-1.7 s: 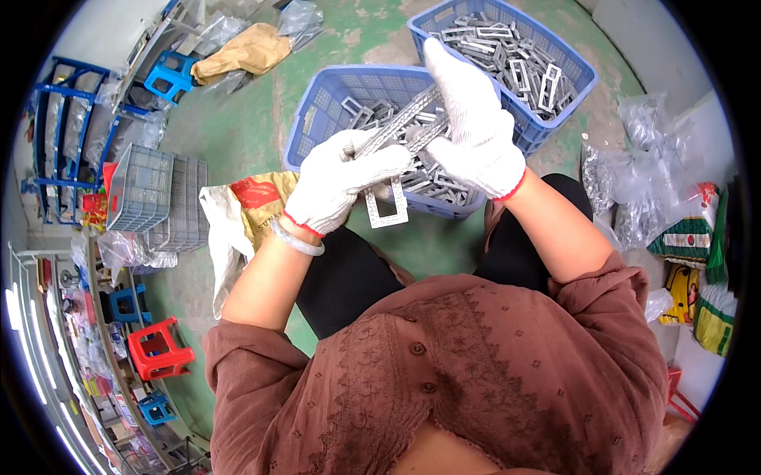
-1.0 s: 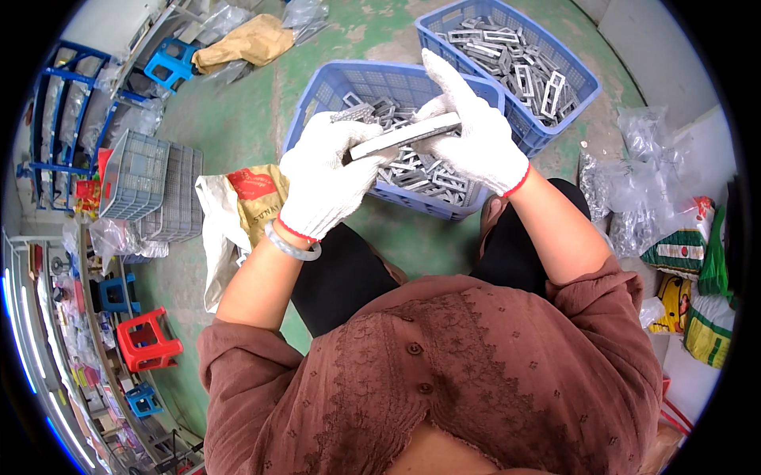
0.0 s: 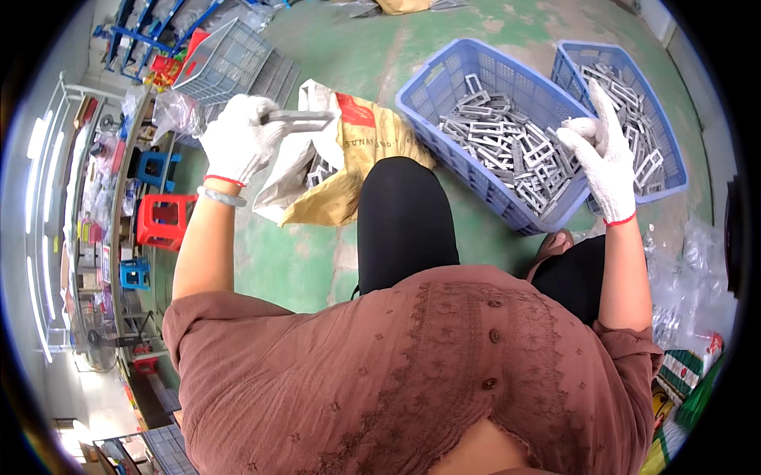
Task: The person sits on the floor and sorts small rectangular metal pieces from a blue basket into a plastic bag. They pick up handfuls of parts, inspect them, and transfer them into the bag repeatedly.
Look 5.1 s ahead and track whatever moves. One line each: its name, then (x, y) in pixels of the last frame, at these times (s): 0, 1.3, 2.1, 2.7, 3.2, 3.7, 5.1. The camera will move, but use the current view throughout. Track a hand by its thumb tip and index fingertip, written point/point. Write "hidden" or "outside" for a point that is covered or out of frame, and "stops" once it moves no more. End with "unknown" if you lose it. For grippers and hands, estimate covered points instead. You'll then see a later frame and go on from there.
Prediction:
grey rectangular metal frame: hidden (559, 118) (601, 143) (685, 278) (673, 300) (622, 300) hidden
left hand: (285, 122)/(273, 115) (544, 114)/(540, 67) (580, 144)/(583, 108) (507, 134)/(501, 127) (497, 140)/(492, 134) (487, 152)/(484, 147) (499, 108)/(497, 101)
right hand: (567, 136)/(586, 87) (578, 152)/(572, 121) (626, 173)/(620, 143) (683, 304)/(690, 287) (669, 325)/(678, 308) (626, 317)/(626, 314) (506, 203)/(499, 174)

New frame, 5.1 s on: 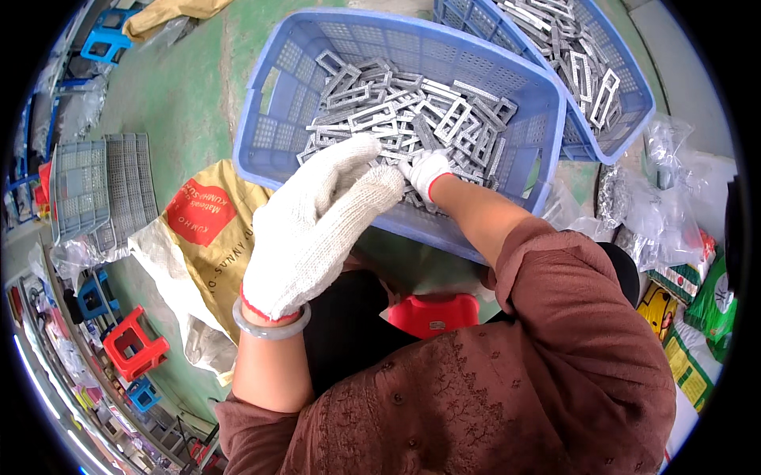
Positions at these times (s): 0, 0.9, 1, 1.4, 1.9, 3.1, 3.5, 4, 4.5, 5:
left hand: (383, 185)/(372, 149) (390, 190)/(378, 151) (389, 191)/(378, 152) (392, 196)/(381, 156) (401, 195)/(388, 156) (402, 195)/(386, 158) (408, 192)/(391, 155) (405, 190)/(389, 156) (393, 188)/(380, 156) (395, 189)/(380, 154)
right hand: (432, 198)/(409, 163) (413, 189)/(409, 185) (417, 166)/(410, 162) (456, 203)/(403, 174) (422, 177)/(400, 158) (422, 177)/(418, 169) (417, 191)/(418, 173) (418, 186)/(418, 172) (425, 181)/(420, 170) (424, 181)/(424, 167)

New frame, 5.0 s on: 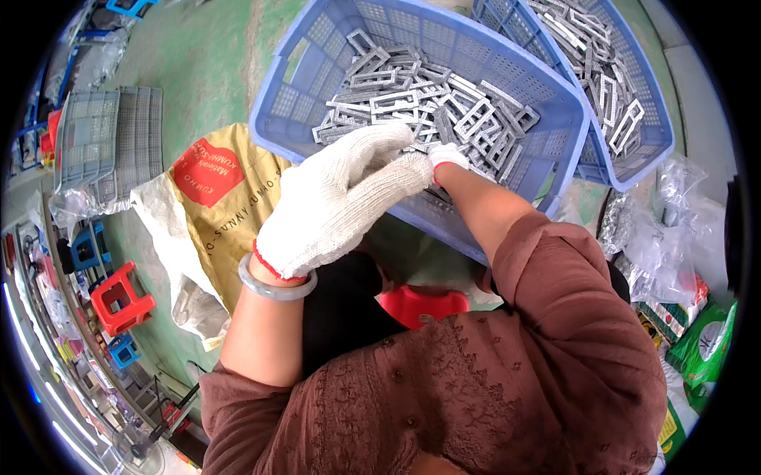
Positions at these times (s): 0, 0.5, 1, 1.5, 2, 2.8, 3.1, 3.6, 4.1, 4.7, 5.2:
handful of grey metal frames: hidden hidden hidden hidden (472, 118) (542, 289) (561, 283) (557, 277) (564, 272) (558, 267) (541, 263)
left hand: (416, 177)/(405, 141) (426, 183)/(418, 147) (425, 177)/(416, 146) (405, 167)/(403, 141) (412, 147)/(406, 117) (488, 311)/(508, 227) (512, 325)/(533, 249) (507, 327)/(519, 262) (508, 326)/(521, 267) (495, 316)/(517, 253) (527, 373)/(520, 162)
right hand: (436, 174)/(438, 160) (425, 164)/(428, 164) (422, 166)/(440, 157) (430, 163)/(440, 160) (488, 111)/(482, 96) (579, 314)/(616, 256) (586, 300)/(629, 236) (608, 296)/(631, 213) (614, 285)/(633, 210) (583, 277)/(618, 232) (597, 261)/(596, 208)

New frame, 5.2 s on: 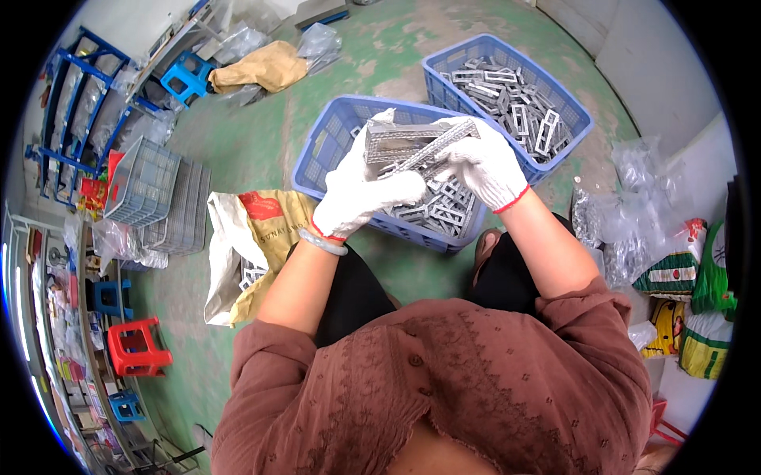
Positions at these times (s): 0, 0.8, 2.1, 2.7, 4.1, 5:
handful of grey metal frames: (410, 146) (407, 166) (391, 180) (403, 190) (413, 189) (411, 184)
left hand: (417, 178)/(388, 118) (410, 179)/(401, 146) (364, 189)/(367, 160) (376, 196)/(384, 172) (375, 195)/(387, 177) (382, 194)/(387, 175)
right hand: (451, 147)/(437, 128) (418, 163)/(409, 170) (565, 263)/(569, 262) (439, 192)/(402, 183) (443, 197)/(425, 177) (446, 182)/(429, 176)

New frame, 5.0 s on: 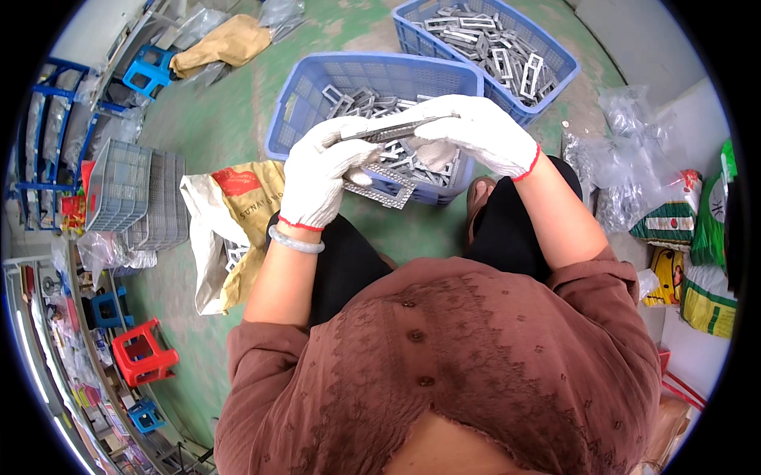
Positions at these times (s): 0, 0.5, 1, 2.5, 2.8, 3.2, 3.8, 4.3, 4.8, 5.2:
handful of grey metal frames: (395, 131) (392, 131) (399, 118) (410, 100) (431, 89) (433, 93) (448, 85) (445, 101) (444, 105) (395, 143)
grey rectangular metal frame: (380, 185) (375, 181) (376, 181) (371, 131) (367, 130) (380, 130) (405, 134) (397, 119) (385, 122) hidden
left hand: (363, 145)/(366, 125) (366, 145)/(367, 116) (374, 149)/(355, 94) (374, 86)/(392, 44) (339, 88)/(339, 47) (334, 99)/(322, 60) (405, 175)/(378, 69) (377, 134)/(384, 117) (371, 123)/(372, 96) (386, 118)/(372, 87)
right hand: (433, 124)/(413, 121) (433, 132)/(408, 109) (441, 134)/(421, 71) (401, 162)/(407, 81) (433, 145)/(411, 82) (435, 142)/(413, 108) (456, 122)/(429, 95) (454, 98)/(422, 108) (469, 82)/(434, 91) (409, 154)/(397, 147)

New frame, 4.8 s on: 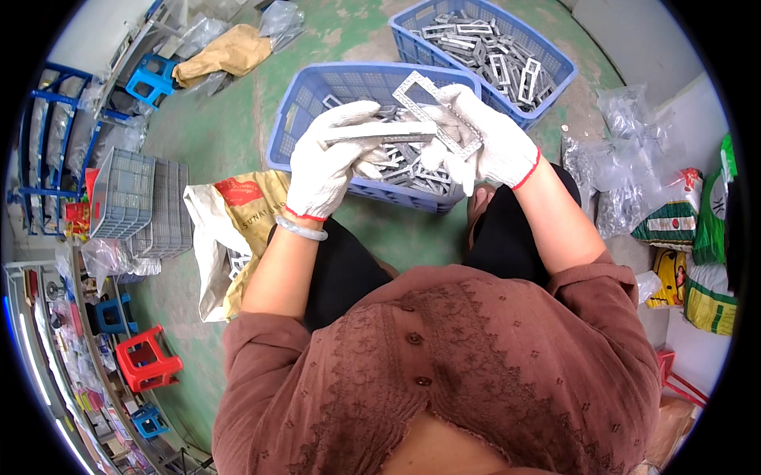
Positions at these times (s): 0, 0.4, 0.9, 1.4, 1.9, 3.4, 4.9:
handful of grey metal frames: (438, 115) (391, 154) (399, 154) (371, 169) (203, 245) hidden hidden
left hand: (366, 135)/(368, 107) (381, 130)/(367, 99) (380, 138)/(382, 128) (349, 144)/(354, 130) (184, 215)/(184, 214) (311, 118)/(309, 113) (336, 130)/(338, 129)
right hand: (462, 91)/(428, 101) (405, 165)/(393, 158) (387, 173)/(381, 157) (367, 181)/(366, 164) (346, 145)/(346, 109) (437, 164)/(451, 147) (429, 140)/(439, 145)

